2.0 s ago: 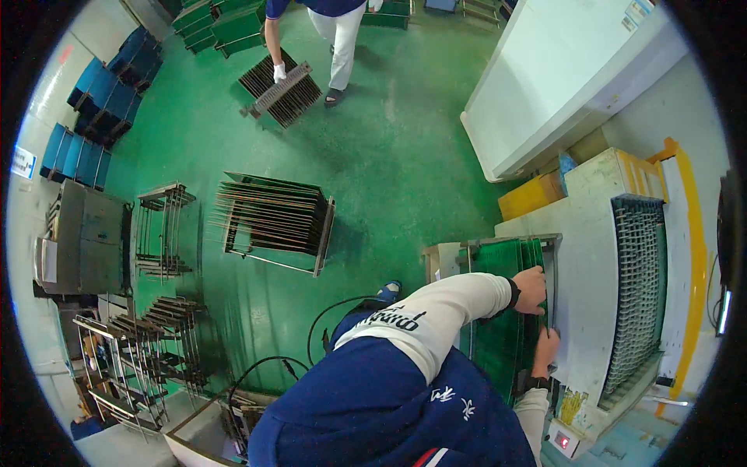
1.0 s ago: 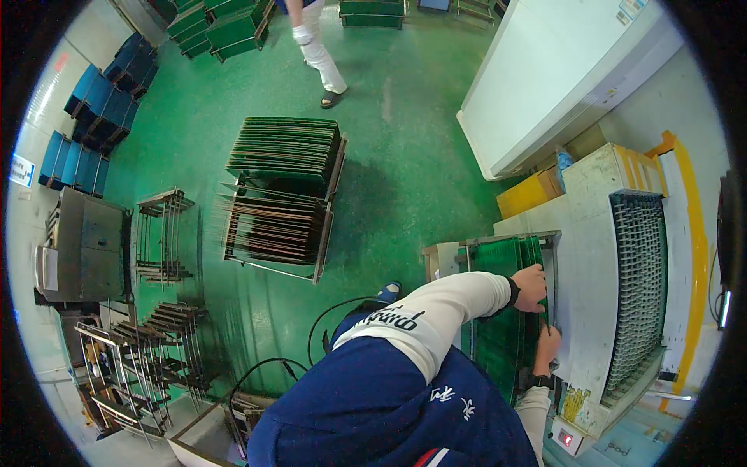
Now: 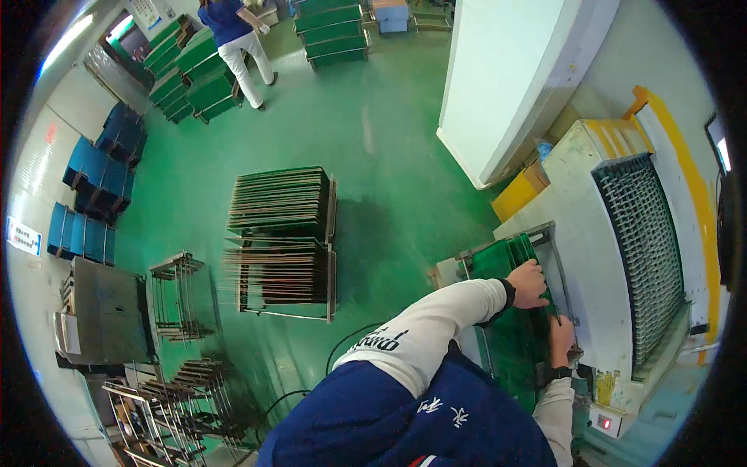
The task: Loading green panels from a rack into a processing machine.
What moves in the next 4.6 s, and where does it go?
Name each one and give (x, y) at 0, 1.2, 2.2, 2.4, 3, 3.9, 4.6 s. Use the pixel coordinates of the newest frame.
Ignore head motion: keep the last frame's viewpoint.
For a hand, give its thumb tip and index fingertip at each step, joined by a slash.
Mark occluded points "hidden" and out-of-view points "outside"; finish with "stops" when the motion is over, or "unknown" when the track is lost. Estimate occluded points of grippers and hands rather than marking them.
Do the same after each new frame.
green panel: (537, 313) (651, 271) (669, 257) (668, 257) (668, 247) stops
right hand: (554, 318)/(557, 324) (660, 338)/(658, 332) (647, 270)/(635, 269) (636, 260)/(635, 259) (634, 251)/(642, 242) (573, 320)/(569, 314) (543, 325)/(540, 330)

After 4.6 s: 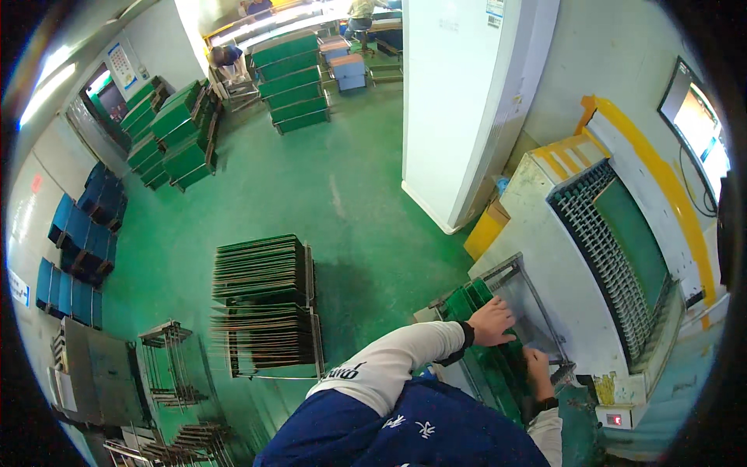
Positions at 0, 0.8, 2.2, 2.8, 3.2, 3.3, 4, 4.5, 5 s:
green panel: (509, 344) (513, 340) (516, 331) (522, 331) (519, 332) (517, 333) (517, 338) (536, 326) (624, 263)
right hand: (525, 350)/(524, 354) (526, 350)/(530, 350) (523, 344)/(528, 343) (525, 344)/(529, 342) (525, 346)/(527, 345) (528, 345)/(530, 344) (531, 350)/(537, 347) (573, 349)/(579, 340) (620, 355)/(632, 339)

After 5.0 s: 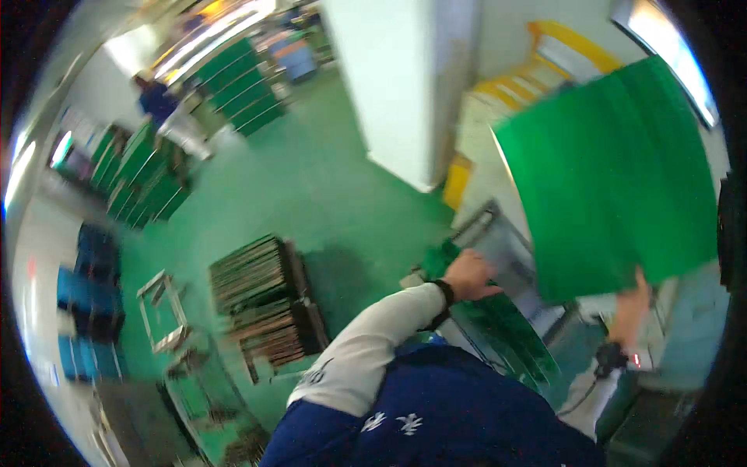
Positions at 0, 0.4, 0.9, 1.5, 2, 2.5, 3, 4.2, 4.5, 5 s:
green panel: (607, 187) (619, 208) (629, 197) (634, 186) (616, 173) stops
right hand: (624, 290)/(634, 270) (601, 265)/(599, 261) (598, 236)/(586, 235) (597, 219)/(584, 218) (519, 290)/(514, 290) (506, 315)/(506, 307) (501, 310)/(505, 306) stops

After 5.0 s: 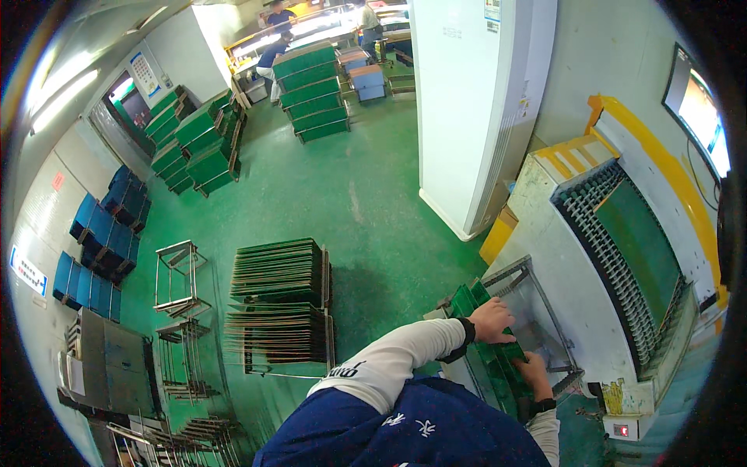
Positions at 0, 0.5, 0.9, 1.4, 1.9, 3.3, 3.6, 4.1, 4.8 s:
green panel: (504, 346) (505, 345) (505, 345) (506, 345) (507, 345) (508, 343) (509, 344) (512, 341) (516, 334)
left hand: (512, 341)/(504, 326) (513, 339)/(504, 326) (514, 339)/(504, 326) (514, 340)/(505, 325) (514, 339)/(505, 325) (513, 340)/(507, 324) (510, 342)/(509, 324) (502, 349)/(499, 332) (503, 359)/(484, 336)
right hand: (513, 361)/(519, 358) (514, 360)/(520, 357) (515, 360)/(520, 357) (516, 360)/(520, 357) (517, 360)/(520, 358) (516, 358)/(520, 356) (521, 359)/(524, 356) (522, 356)/(528, 354) (536, 357)/(543, 354)

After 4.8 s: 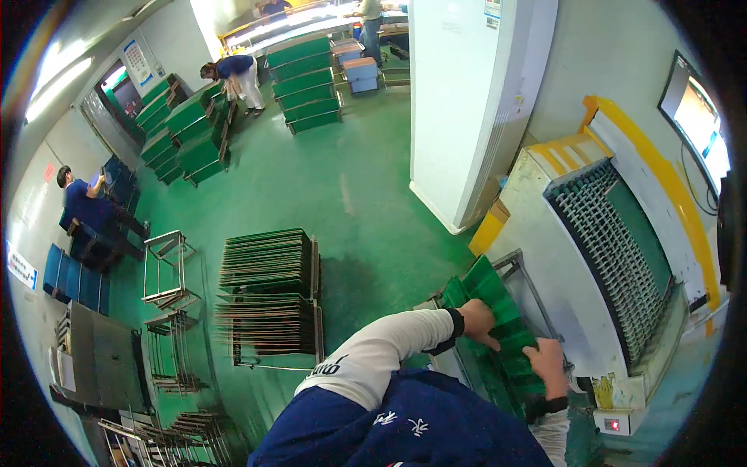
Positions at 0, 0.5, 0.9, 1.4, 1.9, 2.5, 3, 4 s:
green panel: (508, 327) (533, 319) (625, 262) (644, 285) (649, 270) (649, 263) (635, 249) (635, 249)
right hand: (527, 350)/(534, 347) (552, 361)/(559, 360) (623, 334)/(624, 329) (609, 328)/(607, 325) (601, 303)/(587, 305) (605, 291)/(591, 289) (581, 295)/(568, 302) (500, 363)/(497, 364)

